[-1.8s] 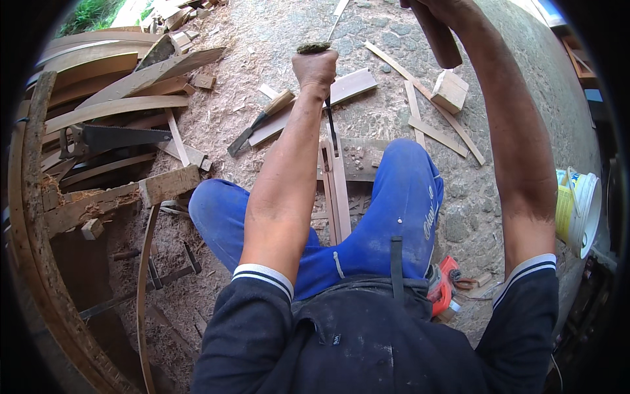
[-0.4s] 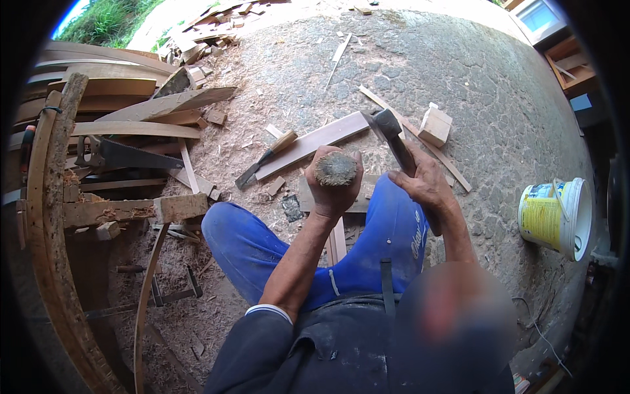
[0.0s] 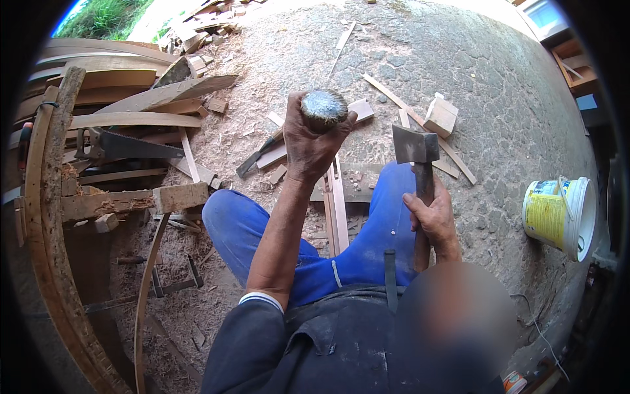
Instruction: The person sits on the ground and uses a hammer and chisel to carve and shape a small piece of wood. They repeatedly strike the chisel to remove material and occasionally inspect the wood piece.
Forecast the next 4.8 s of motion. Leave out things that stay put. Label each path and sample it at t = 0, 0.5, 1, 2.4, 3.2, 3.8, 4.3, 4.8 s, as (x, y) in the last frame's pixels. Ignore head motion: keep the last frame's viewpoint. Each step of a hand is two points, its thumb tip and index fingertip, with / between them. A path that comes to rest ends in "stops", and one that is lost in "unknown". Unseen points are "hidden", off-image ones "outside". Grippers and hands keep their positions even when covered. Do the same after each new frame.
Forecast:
hatchet with wooden handle: (421, 172) (411, 179) (392, 132) (335, 172) (409, 209) (394, 202) (397, 200) (357, 94)
long narrow chisel with mushroomed handle: (324, 116) (311, 123) (332, 123) (331, 207) (319, 138) (303, 117) (304, 121) (330, 136)
left hand: (351, 113)/(330, 93) (332, 111)/(326, 114) (350, 121)/(340, 116) (360, 196)/(358, 176) (355, 139)/(339, 134) (332, 110)/(319, 109) (327, 111)/(326, 123) (344, 94)/(337, 88)
right hand: (404, 196)/(411, 173) (397, 203)/(403, 182) (387, 170)/(398, 125) (337, 203)/(339, 178) (405, 224)/(413, 209) (399, 222)/(404, 209) (398, 220)/(403, 202) (367, 124)/(368, 95)

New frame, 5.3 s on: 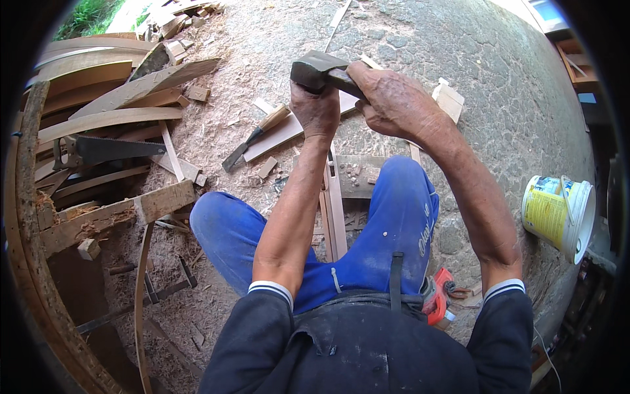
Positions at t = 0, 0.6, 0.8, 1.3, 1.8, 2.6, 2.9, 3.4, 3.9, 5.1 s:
hatchet with wooden handle: (340, 79) (430, 151) (428, 150) (430, 162) stops
long narrow chisel with mushroomed handle: (321, 123) (275, 77) (264, 88) (411, 180) (405, 121) (398, 121) stops
pale mortised wooden rail: (337, 207) (337, 207) (337, 207) (337, 207) (333, 191) (342, 188) (342, 183) (335, 199) (320, 195) (336, 216)
brown mortised wooden rail: (326, 213) (326, 213) (326, 213) (326, 213) (321, 187) (325, 186) (323, 184) (322, 189) (314, 188) (325, 222)
left hand: (332, 76)/(319, 71) (309, 60)/(301, 58) (300, 77)/(289, 76) (430, 213)/(434, 194) (342, 202)/(313, 188) (350, 208)/(323, 193) (347, 201)/(323, 188) (343, 197)/(318, 187) (331, 198)/(305, 186) (309, 197)/(286, 176)
right hand: (369, 97)/(364, 82) (427, 170)/(435, 154) (428, 164)/(437, 148) (412, 152)/(400, 133) (397, 114)/(390, 85) (393, 133)/(388, 111) (390, 126)/(384, 106) (368, 150)/(364, 133) (346, 198)/(336, 188) (370, 162)/(373, 148)

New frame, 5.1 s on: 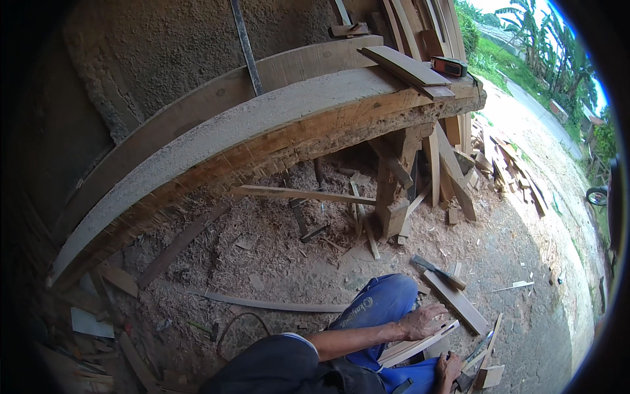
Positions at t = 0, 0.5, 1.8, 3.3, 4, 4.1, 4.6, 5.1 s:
hatchet with wooden handle: (464, 382) (464, 382) (464, 382) (453, 387) (506, 341) stops
short wide board with tenon ends: (406, 66) (406, 66) (462, 293) (480, 320) (477, 329) (477, 329) (468, 330) (475, 333)
left hand: (437, 329)/(443, 311) (395, 84)/(433, 106) (462, 305)/(466, 293) (470, 334)/(478, 315) (475, 328)/(483, 321) (475, 325)/(480, 321) (467, 326)/(471, 323) (470, 331)/(473, 328)
right hand: (442, 356)/(449, 353) (440, 356)/(450, 352) (444, 359)/(450, 357) outside (489, 359)/(501, 344) (489, 357)/(497, 343) (479, 359)/(492, 348) (487, 358)/(498, 347)

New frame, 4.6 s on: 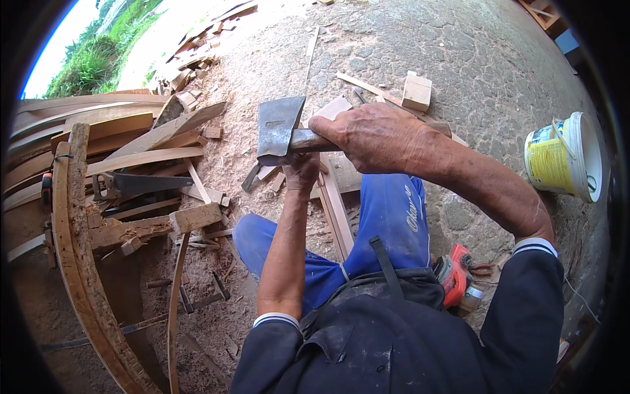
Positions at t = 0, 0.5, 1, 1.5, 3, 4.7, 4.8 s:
hatchet with wooden handle: (300, 139) (299, 139) (310, 139) (329, 130) (298, 140) (391, 162) (391, 161)
short wide board with tenon ends: (302, 161) (301, 157) (305, 158) (299, 159) (304, 161) (309, 148) (309, 148)
left hand: (314, 143)/(312, 136) (321, 141)/(318, 137) (334, 151)/(324, 141) (338, 188)/(326, 186) (316, 150)/(311, 139) (304, 151)/(319, 148) (302, 149)/(319, 147)
right hand: (343, 154)/(331, 130) (341, 144)/(326, 126) (362, 143)/(349, 132) (368, 141)/(349, 125) (344, 145)/(318, 128) (394, 180)/(402, 163) (394, 179)/(401, 163)

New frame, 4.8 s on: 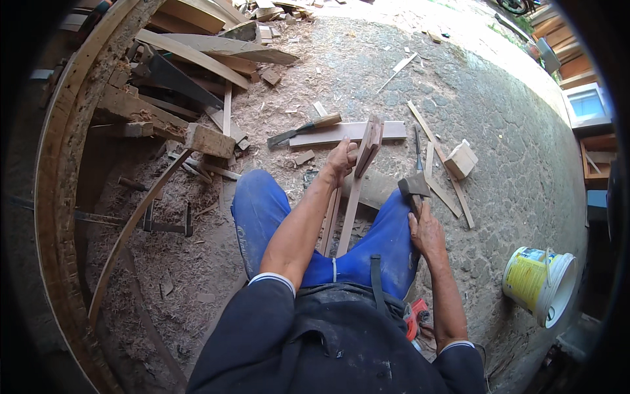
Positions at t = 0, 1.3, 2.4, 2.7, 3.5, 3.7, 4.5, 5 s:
hatchet with wooden handle: (417, 199) (426, 202) (427, 202) (427, 204) (411, 200) (408, 198) (382, 199) (374, 193)
pale mortised wooden rail: (350, 212) (357, 180) (357, 181) (358, 178) (355, 190) (356, 185) (358, 210) (358, 210)
left hand: (348, 141)/(361, 148) (368, 207)/(357, 180) (368, 207)/(357, 181) (369, 208)/(359, 183) (352, 206)/(341, 180) (348, 204)/(338, 179) (362, 87)/(382, 128) (370, 83)/(382, 130)
right hand: (411, 215)/(423, 206) (418, 211)/(429, 198) (419, 213)/(429, 202) (419, 213)/(430, 202) (405, 216)/(420, 208) (404, 216)/(418, 210) (394, 207)/(395, 200) (384, 193)/(385, 190)

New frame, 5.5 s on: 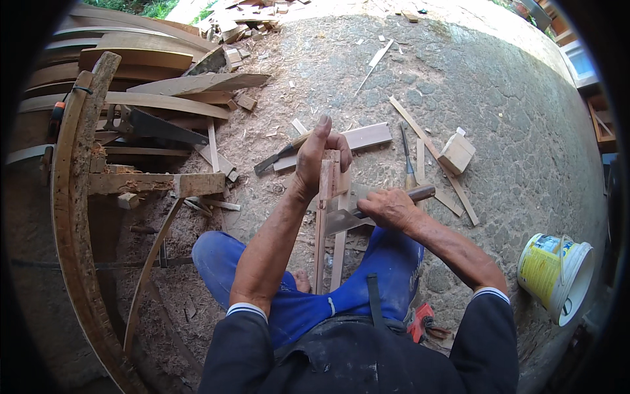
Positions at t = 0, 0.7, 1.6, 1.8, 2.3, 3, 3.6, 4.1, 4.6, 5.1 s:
hatchet with wooden handle: (358, 214) (349, 210) (397, 170) stops
short wide board with tenon ends: (331, 175) (314, 156) (352, 187) (379, 189) (381, 191) (398, 198) (402, 204) (407, 207) (395, 217) (375, 222)
brown mortised wooden rail: (320, 241) (320, 241) (320, 241) (322, 224) (325, 229) (318, 229) (314, 238) (312, 235) (334, 230) (341, 228)
left hand: (320, 114)/(341, 160) (266, 84)/(303, 134) (287, 173)/(307, 176) (334, 207)/(320, 201) (328, 210)/(340, 214) (325, 225)/(313, 222) (320, 222)/(299, 216) (320, 235)/(307, 220) (344, 228)/(332, 220) (351, 226)/(342, 221)
right hand: (368, 211)/(369, 207) (362, 207)/(360, 203) (393, 178)/(379, 161) (375, 194)/(390, 166) (381, 195)/(400, 173) (396, 205)/(422, 180) (399, 208)/(425, 181) (402, 211)/(429, 185) (386, 223)/(409, 192) (365, 227)/(388, 197)

